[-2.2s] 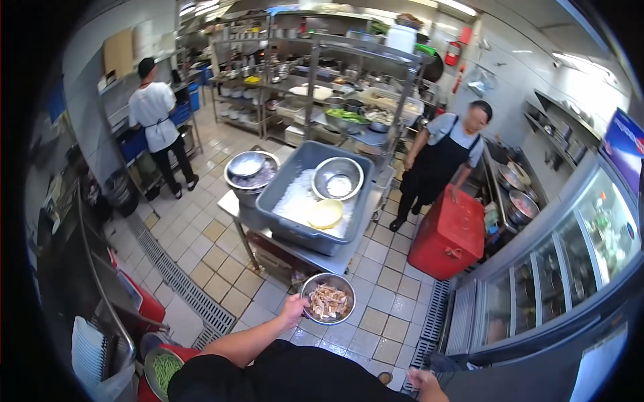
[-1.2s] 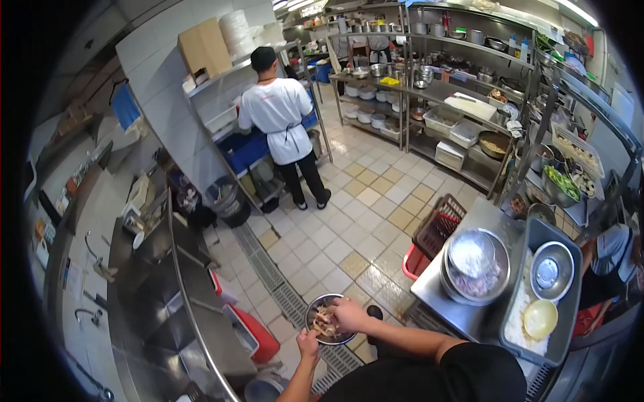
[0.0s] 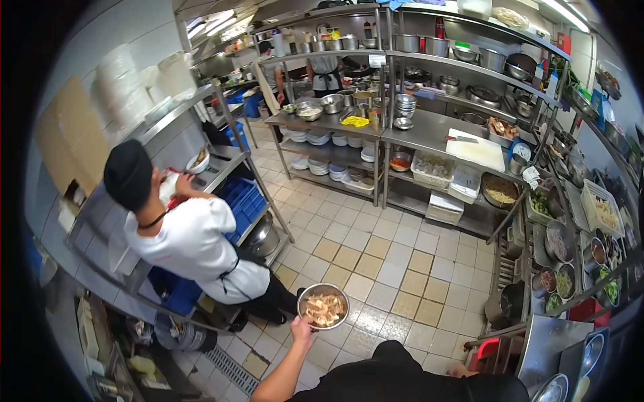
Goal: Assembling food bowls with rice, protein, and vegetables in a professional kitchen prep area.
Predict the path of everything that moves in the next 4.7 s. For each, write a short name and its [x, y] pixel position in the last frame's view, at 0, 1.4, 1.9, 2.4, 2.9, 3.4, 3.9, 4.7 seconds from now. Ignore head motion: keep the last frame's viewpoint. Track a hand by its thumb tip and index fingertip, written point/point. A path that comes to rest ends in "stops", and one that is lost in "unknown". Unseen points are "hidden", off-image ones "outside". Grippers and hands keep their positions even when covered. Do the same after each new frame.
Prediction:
steel bowl of pale meat slices: [323, 307] [321, 129] [334, 121] stops
steel mixing bowl: hidden hidden [410, 116] [442, 124] [354, 115] [341, 104] [353, 116] [358, 124]
steel colander bowl: [332, 103] [332, 103] [332, 103] [334, 108] [333, 98] [333, 86] [333, 105] [332, 102]
dark meat chunks: hidden [330, 104] [330, 104] [330, 104] [330, 98] [340, 105] [354, 122] [358, 128]
left hand: [311, 320]/[309, 315] [314, 137]/[314, 137] [328, 128]/[328, 134] [321, 110]/[318, 110] [323, 97]/[323, 97] [323, 86]/[322, 88] [323, 105]/[321, 105] [344, 115]/[342, 116]
right hand: [444, 377]/[445, 374] [393, 129]/[394, 130] [421, 117]/[429, 116] [445, 127]/[443, 130] [360, 114]/[361, 116] [344, 107]/[346, 107] [358, 118]/[359, 117] [367, 126]/[368, 125]

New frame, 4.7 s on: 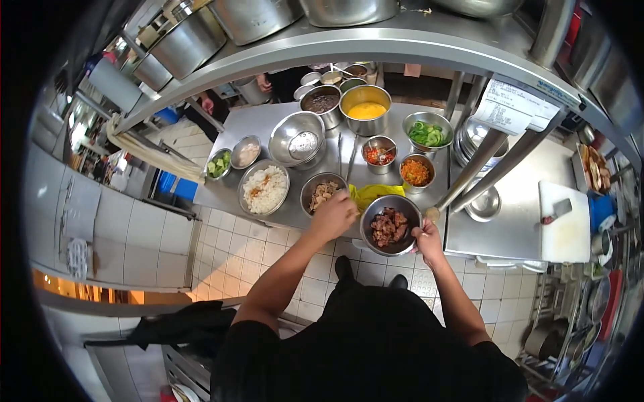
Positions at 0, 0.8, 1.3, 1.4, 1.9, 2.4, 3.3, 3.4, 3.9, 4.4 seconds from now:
steel mixing bowl: [390, 225] [392, 229] [415, 232] [413, 231] [409, 230] [415, 229] [397, 232] [396, 230] [388, 221] [312, 220]
dark meat chunks: [388, 227] [388, 231] [409, 234] [408, 234] [405, 232] [408, 233] [395, 235] [393, 233] [390, 224] [322, 225]
pinch of ginger strips: hidden hidden hidden outside outside [440, 221] [396, 232] [394, 231] [387, 223] [312, 219]
left hand: [351, 214]/[348, 215] outside outside outside unknown
right hand: [413, 230]/[414, 228] [417, 233]/[420, 231] [438, 240]/[441, 238] [438, 239]/[440, 237] [434, 235]/[438, 233] [441, 233]/[444, 231] [415, 241]/[418, 239] [414, 238]/[416, 236] [407, 234]/[407, 224] [330, 229]/[330, 220]

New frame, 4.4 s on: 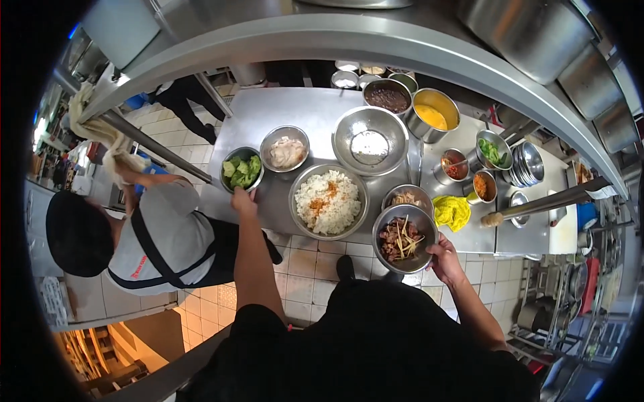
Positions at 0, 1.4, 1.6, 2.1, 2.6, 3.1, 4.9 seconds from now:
steel mixing bowl: [404, 239] [281, 253] [275, 252] [261, 242] hidden hidden hidden
small steel bowl of broccoli: [241, 169] [251, 259] [245, 263] [226, 248] [225, 205] [227, 198] [242, 188]
steel bowl of rice: [328, 201] [327, 199] [307, 200] [245, 180] [241, 139] [239, 132] [239, 132]
long cream cloth: [101, 131] [101, 131] [101, 131] [101, 131] [101, 131] [142, 125] hidden
left hand: [237, 186]/[238, 185] [245, 277]/[240, 259] [243, 283]/[237, 266] [227, 266]/[221, 250] [229, 224]/[225, 214] [232, 219]/[229, 210] [528, 237]/[528, 230]
right hand: [429, 248]/[427, 239] [352, 208]/[362, 199] [334, 215]/[333, 208] [264, 197]/[261, 195] [254, 158]/[253, 156] [184, 145]/[192, 140] [498, 320]/[508, 307]

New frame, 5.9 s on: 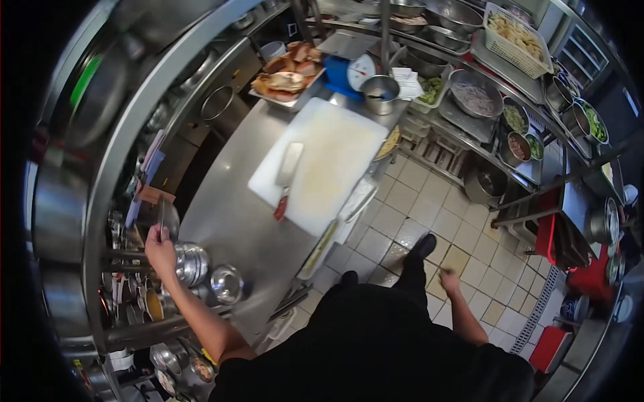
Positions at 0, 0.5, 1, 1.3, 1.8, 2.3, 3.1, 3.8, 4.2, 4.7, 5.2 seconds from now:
steel mixing bowl: [166, 219] [452, 177] [420, 198] [393, 177] [392, 173] [392, 173] [395, 177] [391, 175] [391, 177] [397, 179] [408, 184]
handful of yellow noodles: hidden hidden hidden hidden hidden hidden [396, 170] [390, 173] [391, 176] [397, 180] [407, 184]
handful of yellow noodles: hidden hidden hidden hidden hidden hidden hidden [368, 155] [383, 153] [396, 175] [406, 180]
left hand: [167, 228]/[166, 227] [449, 198]/[450, 191] [376, 153]/[362, 148] [371, 141]/[363, 141] [372, 153]/[369, 141] [365, 152]/[358, 157] [396, 175]/[393, 164] [375, 159]/[365, 159] [384, 155]/[381, 150] [390, 179]/[383, 173] [389, 158]/[393, 161]
right hand: [439, 276]/[440, 273] [467, 184]/[465, 181] [434, 198]/[434, 196] [406, 178]/[407, 178] [405, 175]/[407, 174] [405, 175]/[407, 173] [404, 178]/[407, 177] [403, 178]/[405, 176] [403, 179]/[406, 177] [409, 180]/[413, 177] [421, 183]/[424, 179]

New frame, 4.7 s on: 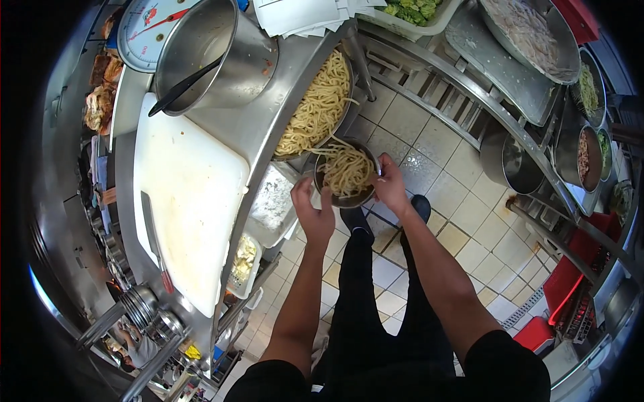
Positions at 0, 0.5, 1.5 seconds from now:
steel mixing bowl: [347, 174] [364, 191] [170, 101]
handful of yellow noodles: [347, 176] [363, 191] [174, 111]
handful of yellow noodles: [345, 167] [360, 183] [159, 81]
left hand: [326, 188]/[315, 175] [329, 138]/[340, 141] unknown
right hand: [372, 174]/[378, 170] [391, 189]/[396, 183] [260, 67]/[294, 23]

